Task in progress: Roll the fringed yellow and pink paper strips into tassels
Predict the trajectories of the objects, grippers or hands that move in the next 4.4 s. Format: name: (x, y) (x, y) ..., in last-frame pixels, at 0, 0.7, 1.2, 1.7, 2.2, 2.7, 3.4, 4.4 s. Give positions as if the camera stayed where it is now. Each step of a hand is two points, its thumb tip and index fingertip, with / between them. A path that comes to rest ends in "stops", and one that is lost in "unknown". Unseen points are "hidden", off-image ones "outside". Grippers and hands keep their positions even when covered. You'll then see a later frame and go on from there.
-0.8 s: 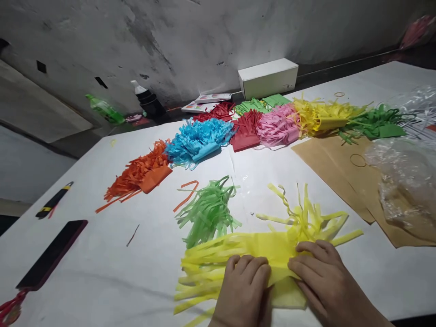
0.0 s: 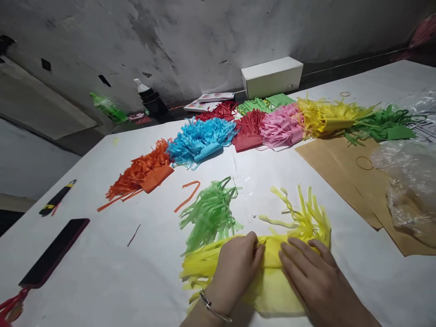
yellow fringed paper strip: (271, 252) (268, 252) (272, 271) (271, 266) (270, 263) (273, 266) (269, 261) (273, 266)
left hand: (257, 245)/(256, 255) (252, 245)/(253, 240) (266, 283)/(271, 280) (250, 267)/(255, 275) (256, 267)/(262, 264) (259, 275)/(266, 280) (260, 268)/(264, 274) (258, 276)/(266, 283)
right hand: (295, 267)/(279, 257) (291, 266)/(274, 257) (297, 278)/(279, 272) (291, 258)/(280, 250) (285, 268)/(279, 278) (301, 277)/(285, 277) (284, 267)/(283, 284) (294, 273)/(288, 282)

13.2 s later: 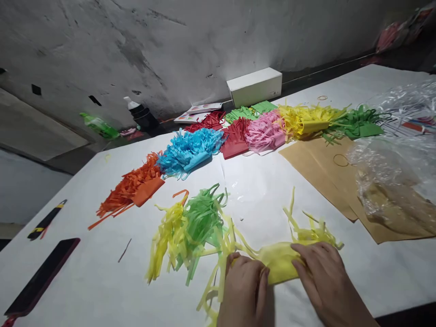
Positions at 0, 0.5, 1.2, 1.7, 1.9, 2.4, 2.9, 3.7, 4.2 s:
yellow fringed paper strip: (278, 262) (281, 255) (280, 255) (276, 269) (275, 268) (271, 264) (268, 270) (270, 270) (267, 277)
left hand: (257, 270)/(265, 276) (259, 256)/(260, 266) (257, 254)/(260, 265) (265, 278)/(276, 285) (255, 279)/(265, 284) (253, 259)/(256, 270) (259, 270)/(268, 267) (252, 268)/(258, 275) (258, 274)/(267, 285)
right hand: (298, 262)/(291, 250) (305, 248)/(298, 239) (323, 269)/(302, 254) (302, 282)/(282, 276) (302, 271)/(288, 273) (289, 250)/(289, 257) (283, 274)/(275, 276) (290, 263)/(278, 264) (281, 274)/(277, 289)

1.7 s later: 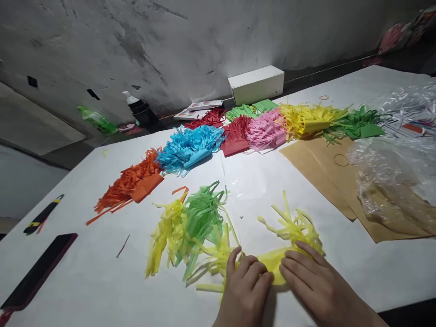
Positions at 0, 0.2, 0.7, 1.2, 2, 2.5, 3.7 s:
yellow fringed paper strip: (275, 266) (274, 265) (270, 260) (267, 267) (269, 267) (266, 274) (277, 280)
left hand: (265, 275)/(275, 281) (254, 276)/(264, 281) (252, 256)/(255, 267) (259, 267)/(268, 264) (251, 265)/(257, 271) (257, 270)/(266, 281) (270, 277)/(278, 285)
right hand: (301, 279)/(281, 272) (302, 269)/(287, 270) (288, 248)/(288, 255) (282, 271)/(274, 272) (289, 261)/(277, 261) (280, 271)/(275, 285) (294, 281)/(278, 280)

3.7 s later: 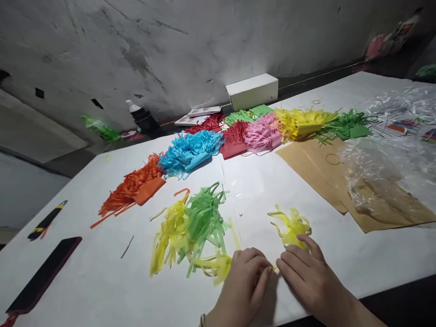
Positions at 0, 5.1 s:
left hand: (268, 267)/(276, 274) (265, 154)/(271, 149)

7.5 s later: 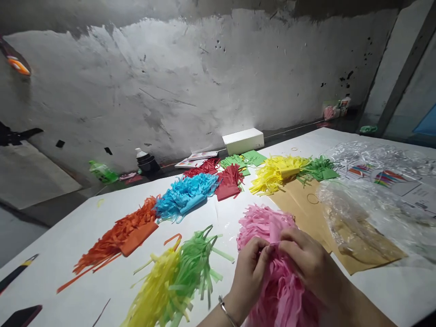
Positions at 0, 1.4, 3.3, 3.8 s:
stack of pink fringed paper: (274, 259) (279, 258) (218, 164) (248, 170)
left hand: (271, 246)/(273, 257) (264, 248)/(274, 241) (203, 140)/(202, 141) (251, 183)/(249, 179)
right hand: (285, 248)/(279, 256) (289, 231)/(285, 243) (338, 242)/(329, 227) unknown

